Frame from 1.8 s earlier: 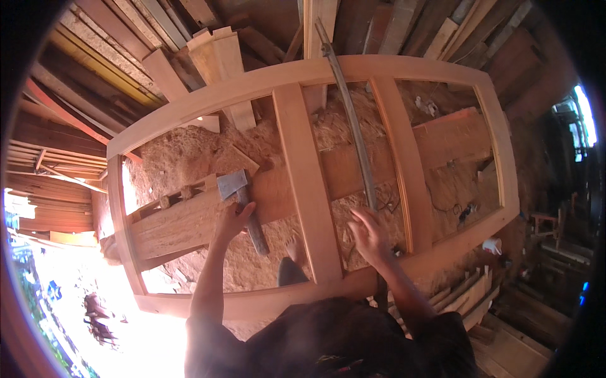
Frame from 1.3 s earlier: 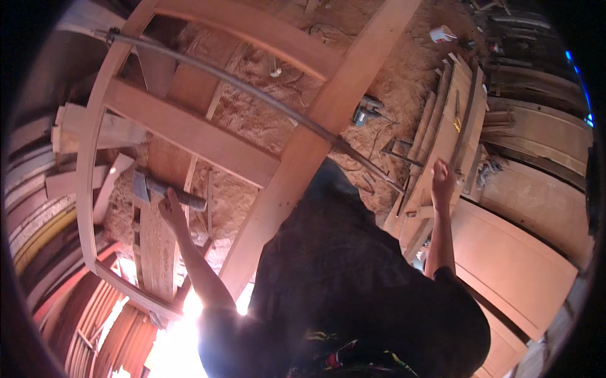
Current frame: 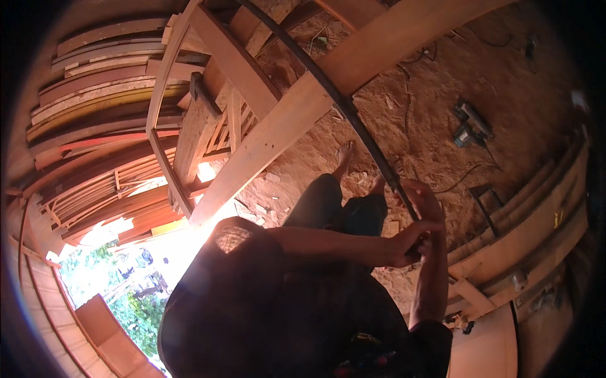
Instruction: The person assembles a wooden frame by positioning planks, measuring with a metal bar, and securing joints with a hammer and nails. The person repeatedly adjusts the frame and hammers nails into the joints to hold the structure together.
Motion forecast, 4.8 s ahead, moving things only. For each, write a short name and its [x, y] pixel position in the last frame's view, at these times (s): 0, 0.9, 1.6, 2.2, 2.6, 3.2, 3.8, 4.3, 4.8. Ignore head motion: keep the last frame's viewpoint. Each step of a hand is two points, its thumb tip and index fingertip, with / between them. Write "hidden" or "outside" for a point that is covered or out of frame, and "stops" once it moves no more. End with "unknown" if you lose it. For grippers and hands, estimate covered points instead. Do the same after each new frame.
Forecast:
steel hatchet with dark handle: [202, 94] [202, 94] [202, 94] [202, 94] [197, 94] [410, 30] [567, 213] [561, 161] [427, 23]
long metal bar clamp: [324, 81] [330, 82] [327, 55] [305, 62] stops
left hand: [436, 220]/[428, 235] [422, 246]/[433, 231] [420, 251]/[423, 231] [226, 92]/[228, 99] [218, 80]/[215, 86] [415, 122]/[389, 95] [390, 34]/[358, 36] [363, 41]/[358, 47] [337, 18]/[360, 44]
right hand: [405, 184]/[400, 185] [441, 241]/[436, 224] [472, 189]/[469, 191] [472, 266]/[475, 263] [479, 243]/[483, 239] [550, 188]/[545, 172] [566, 192]/[566, 196] [550, 149]/[552, 155] [441, 49]/[431, 33]

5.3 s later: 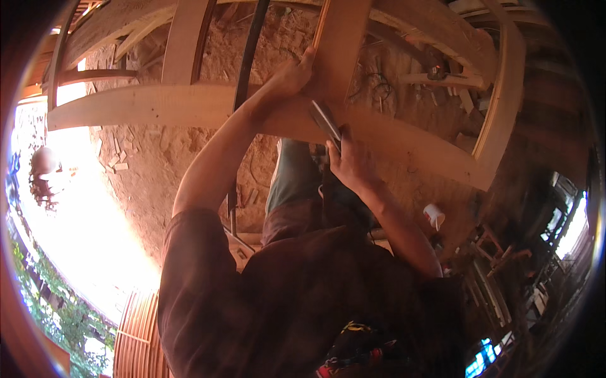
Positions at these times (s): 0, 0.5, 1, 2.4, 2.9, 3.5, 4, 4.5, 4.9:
steel hatchet with dark handle: [333, 134] [369, 151] [369, 148] [402, 119] [417, 38] outside hidden outside hidden
left hand: [316, 52]/[302, 74] [311, 100]/[304, 77] [341, 61]/[310, 58] outside outside outside outside outside outside
right hand: [330, 142]/[340, 133] [361, 162]/[369, 145] [362, 157]/[369, 137] [384, 123]/[386, 125] [398, 45]/[400, 50] outside outside outside outside

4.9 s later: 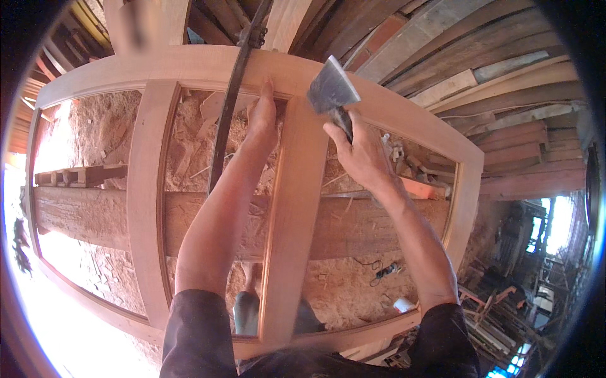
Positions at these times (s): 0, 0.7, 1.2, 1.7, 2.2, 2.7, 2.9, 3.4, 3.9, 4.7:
steel hatchet with dark handle: [339, 110] [341, 157] [351, 176] [342, 124] [327, 109] [368, 238] [365, 246] [360, 244] [365, 245] [360, 283]
left hand: [267, 79]/[281, 85] [305, 90]/[305, 97] [313, 104]/[308, 102] [305, 123]/[307, 110] [306, 133]/[308, 114] [307, 128]/[297, 109] [316, 129]/[298, 92] [320, 160]/[308, 118] [326, 203]/[308, 161] [258, 302]/[244, 280]
right hand: [333, 123]/[347, 107] [330, 167]/[345, 160] [339, 178]/[341, 181] [337, 142]/[351, 125] [324, 126]/[338, 112] [354, 239]/[355, 244] [350, 250]/[353, 258] [345, 246]/[347, 252] [349, 244]/[352, 250] [347, 280]/[348, 276]

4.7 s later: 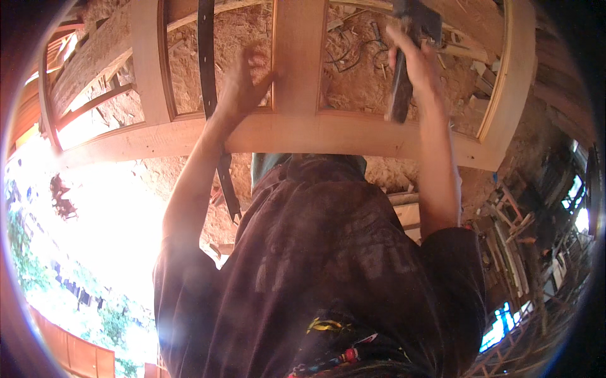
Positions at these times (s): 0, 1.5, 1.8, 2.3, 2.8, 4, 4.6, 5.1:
steel hatchet with dark handle: [410, 45] [339, 73] [337, 59] [278, 49] [278, 68] [370, 115] [385, 133] [288, 56]
left hand: [280, 71]/[264, 47] [285, 156]/[287, 151] [280, 149]/[284, 141] [280, 129]/[281, 119] [289, 125]/[288, 116] [279, 149]/[289, 151] [229, 117]/[248, 124] [256, 133]/[262, 130]
right hand: [392, 32]/[395, 38] [327, 96]/[333, 83] [351, 79]/[340, 50] [303, 46]/[277, 37] [283, 58]/[276, 50] [380, 137]/[382, 105] [395, 149]/[393, 125] [313, 58]/[294, 36]

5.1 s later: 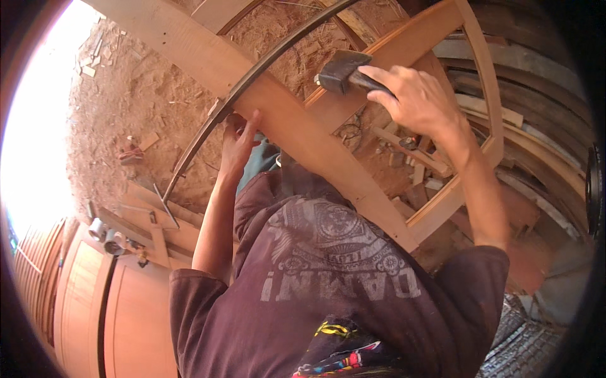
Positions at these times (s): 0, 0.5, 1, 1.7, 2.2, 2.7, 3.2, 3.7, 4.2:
steel hatchet with dark handle: [359, 79] [329, 78] [333, 76] [370, 114] [352, 189] stops
left hand: [256, 112]/[252, 114] [278, 110]/[270, 104] [282, 110]/[268, 96] [264, 125]/[260, 130] [260, 125]/[254, 130] [288, 193]/[307, 181] outside/[429, 358] outside [291, 158]/[293, 144]
right hand: [376, 96]/[373, 73] [350, 77]/[351, 69] [350, 71]/[354, 68] [372, 138]/[386, 119] [345, 206]/[359, 192] [346, 199]/[355, 188] [353, 188]/[354, 187] [355, 185]/[355, 184] [370, 189]/[367, 187]

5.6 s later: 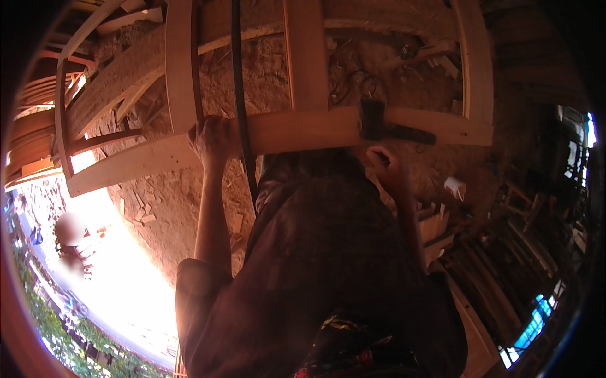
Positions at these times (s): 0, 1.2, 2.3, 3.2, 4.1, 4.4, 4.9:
long metal bar clamp: [240, 99] [240, 99] [246, 104] [246, 124] [245, 122] [247, 110] [290, 103]
left hand: [224, 122]/[219, 120] [191, 160]/[190, 161] [269, 233]/[271, 234] [279, 240]/[274, 232] [274, 242]/[270, 241] [266, 244]/[265, 242] [196, 229]/[200, 222]
right hand: [372, 152]/[371, 150] [383, 140]/[391, 145] [342, 158]/[345, 158] [273, 244]/[282, 240] [274, 215]/[277, 223] [277, 218]/[278, 218] [298, 217]/[300, 210]

